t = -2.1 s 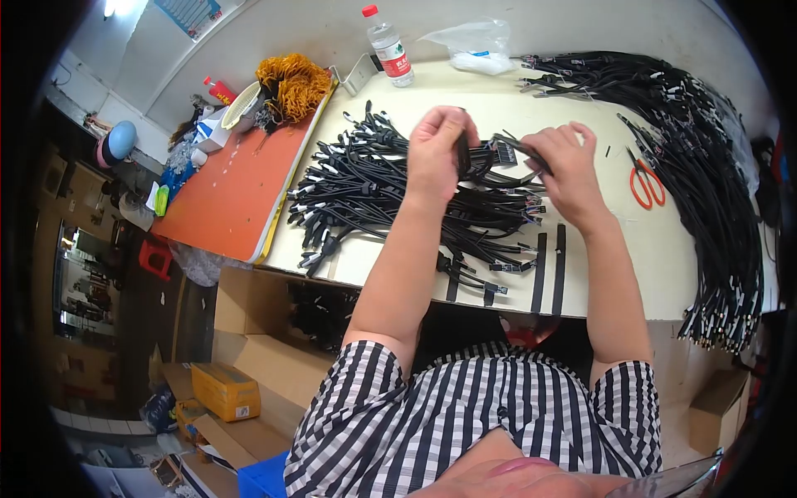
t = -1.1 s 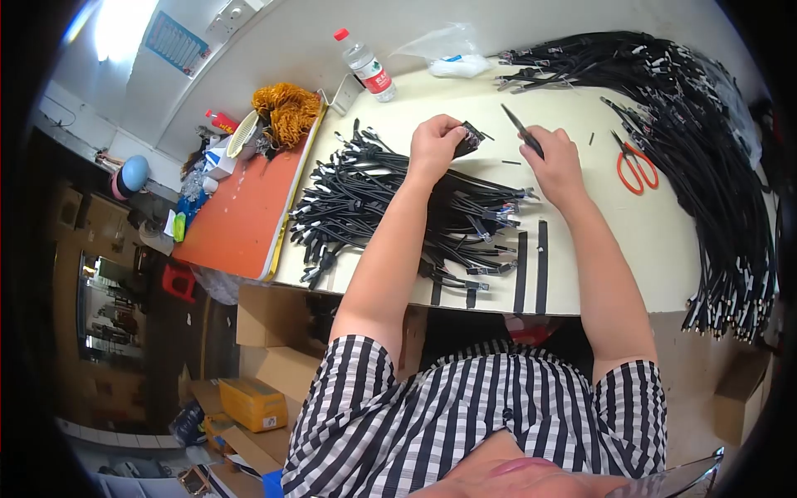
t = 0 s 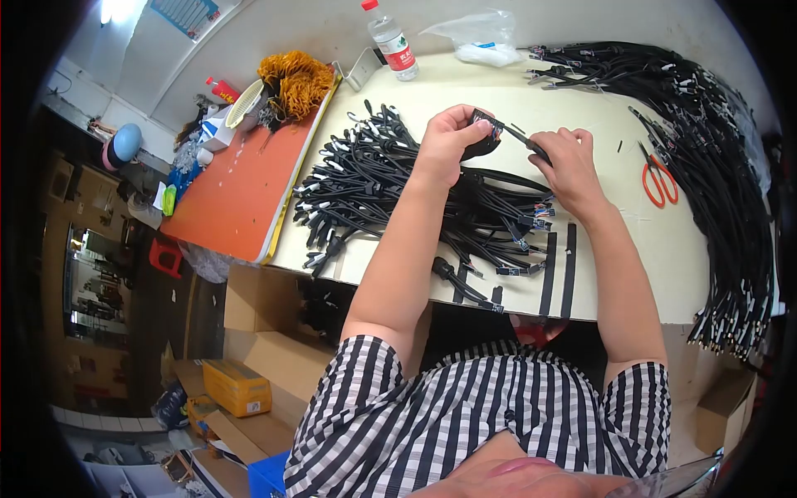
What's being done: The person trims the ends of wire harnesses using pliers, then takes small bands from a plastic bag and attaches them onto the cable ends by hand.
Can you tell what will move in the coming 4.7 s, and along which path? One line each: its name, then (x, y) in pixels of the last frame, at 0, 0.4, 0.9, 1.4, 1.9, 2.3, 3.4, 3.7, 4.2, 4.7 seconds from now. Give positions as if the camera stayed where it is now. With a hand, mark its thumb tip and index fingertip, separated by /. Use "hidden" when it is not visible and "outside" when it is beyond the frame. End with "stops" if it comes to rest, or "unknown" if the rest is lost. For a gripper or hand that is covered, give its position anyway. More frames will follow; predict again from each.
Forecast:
black-handled pliers: (532, 146) (528, 146) (536, 138) (529, 143) (524, 142) (525, 144) (552, 158) (551, 166) (555, 181) (682, 291)
black wire harness: (483, 134) (477, 140) (479, 137) (470, 137) (478, 139) (481, 140) (524, 175) stops
left hand: (487, 123)/(491, 118) (477, 124)/(482, 119) (480, 119)/(485, 110) (468, 117)/(475, 111) (485, 127)/(482, 119) (482, 123)/(481, 120) (517, 176)/(515, 171) (516, 179)/(512, 175) (511, 177)/(513, 171) (478, 110)/(484, 102)
right hand: (534, 158)/(535, 145) (530, 155)/(527, 143) (546, 153)/(541, 130) (529, 160)/(526, 144) (529, 157)/(527, 139) (527, 158)/(527, 144) (578, 165)/(571, 153) (574, 172)/(573, 164) (558, 201)/(560, 199) (684, 302)/(684, 286)

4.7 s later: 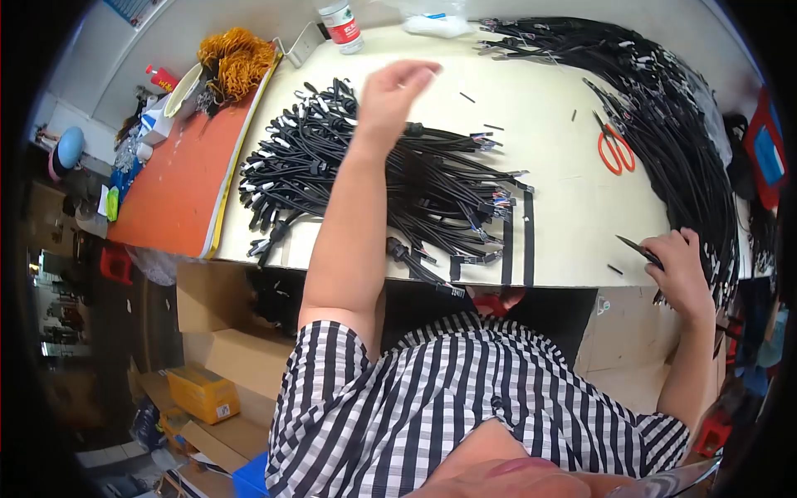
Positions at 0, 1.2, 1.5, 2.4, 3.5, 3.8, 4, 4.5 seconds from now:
black-handled pliers: (646, 254) (657, 225) (654, 221) (697, 205) (657, 198) (646, 197) stops
bundle of black wire harnesses: (389, 174) (385, 140) (399, 137) stops
short black sleeve offcut: (574, 115) (574, 115) (574, 115) (574, 115) (574, 115) (576, 135) (576, 151) (576, 195)
left hand: (430, 76)/(436, 69) (458, 180)/(436, 131) (590, 220)/(600, 177) (602, 170)/(598, 157) (621, 333)/(651, 306) (534, 222)/(550, 169) (528, 226)/(536, 177) (520, 222)/(533, 182)
right hand: (650, 265)/(648, 249) (647, 254)/(658, 229) (644, 252)/(656, 230) (707, 217)/(699, 191) (635, 197)/(643, 172) (585, 135)/(574, 108) (566, 110)/(545, 86) (626, 186)/(615, 153)

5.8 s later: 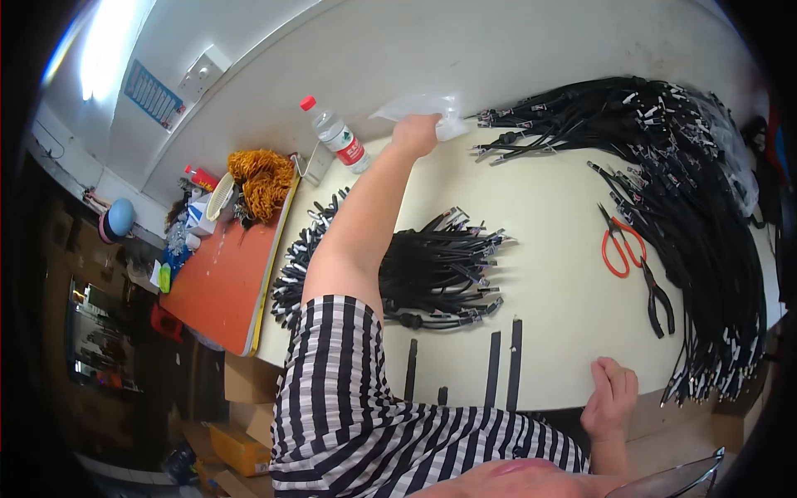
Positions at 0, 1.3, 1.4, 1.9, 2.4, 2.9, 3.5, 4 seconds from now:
clear plastic bag of ties: (436, 115) (441, 119) (441, 117) (438, 118) (426, 119) (426, 116) (423, 121) (423, 130)
bunch of white zip ties: hidden hidden hidden hidden hidden hidden (402, 67) (545, 314)
left hand: (424, 134)/(435, 123) (443, 123)/(442, 123) (446, 124)/(445, 122) (444, 127)/(440, 125) (441, 130)/(439, 130) (443, 129)/(442, 123) (413, 68)/(414, 66) (560, 271)/(562, 270)
right hand: (603, 387)/(599, 363) (598, 390)/(600, 364) (597, 390)/(599, 365) (601, 384)/(597, 365) (479, 169)/(450, 146) (458, 157)/(448, 133) (458, 153)/(447, 122) (591, 296)/(591, 270)

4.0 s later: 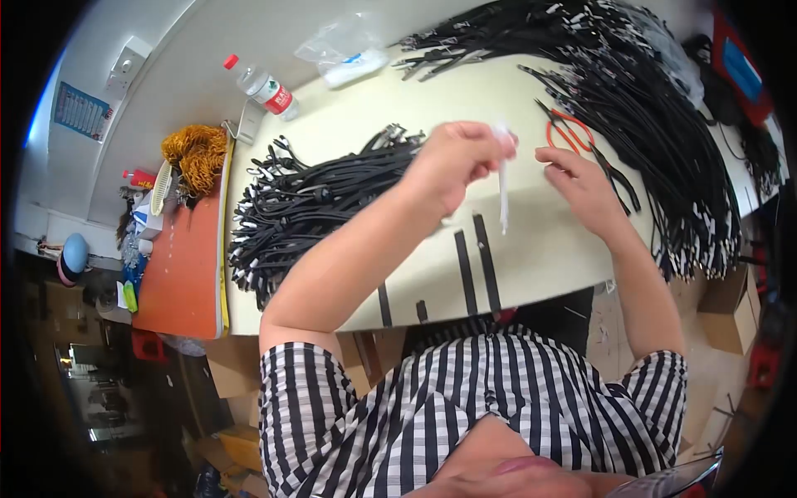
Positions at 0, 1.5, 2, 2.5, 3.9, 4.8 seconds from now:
bunch of white zip ties: (503, 181) (499, 200) stops
single white zip tie: hidden (512, 187) (517, 145) (481, 142) (489, 150) (491, 151)
left hand: (508, 145)/(510, 146) (496, 187)/(502, 176) (512, 145)/(513, 139) (470, 136)/(470, 129) (481, 147)/(480, 142) (484, 148)/(483, 145)
right hand: (547, 174)/(540, 153) (524, 186)/(522, 182) (523, 153)/(524, 156) (483, 152)/(483, 155) (499, 158)/(502, 166) (499, 155)/(502, 165)

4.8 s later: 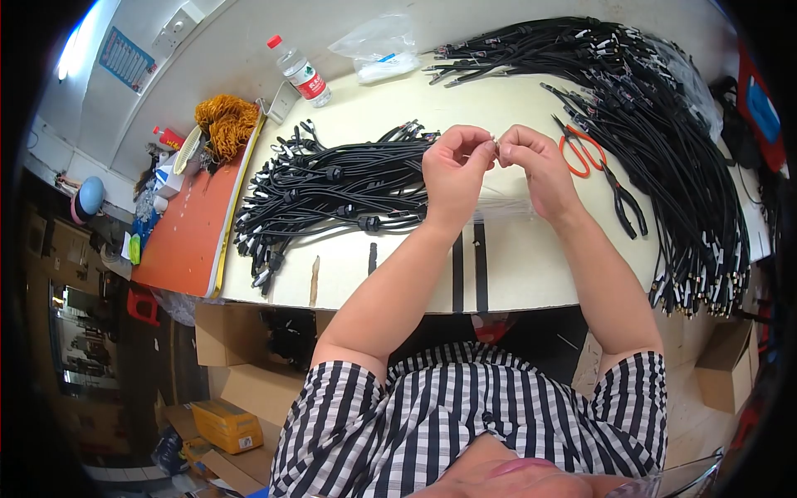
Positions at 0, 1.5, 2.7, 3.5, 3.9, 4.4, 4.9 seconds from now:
bundle of black wire harnesses: (336, 187) (336, 187) (306, 188) (307, 177) stops
black wire harness: hidden hidden (423, 175) (426, 170) (424, 122) (433, 142) (434, 147)
single white zip tie: (496, 146) (496, 140) (509, 141) (498, 137) (435, 114) (443, 137) (443, 143)
left hand: (490, 142)/(489, 140) (489, 146)/(491, 144) (379, 173)/(367, 143) (409, 173)/(404, 163) (415, 127)/(422, 133) (420, 151)/(419, 140) (425, 155)/(426, 147)
right hand: (503, 150)/(505, 160) (500, 148)/(500, 157) (509, 138)/(509, 137) (498, 138)/(498, 138) (441, 117)/(434, 105) (447, 138)/(443, 138) (448, 143)/(444, 145)

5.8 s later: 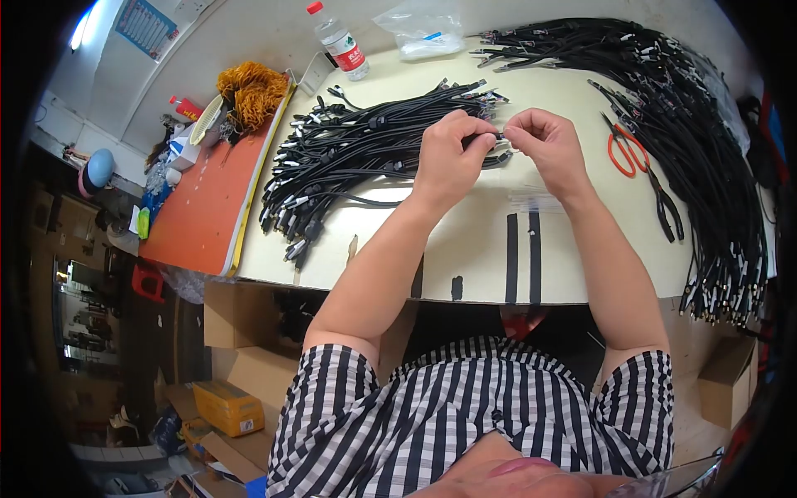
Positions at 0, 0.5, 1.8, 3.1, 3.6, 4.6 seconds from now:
single white zip tie: (502, 132) (504, 132) (506, 126) (517, 111) (504, 120) (492, 136)
right hand: (505, 129)/(505, 130) (508, 127)/(505, 131) (511, 123)/(509, 127) (524, 113)/(516, 107) (512, 125)/(508, 119) (504, 139)/(503, 136)

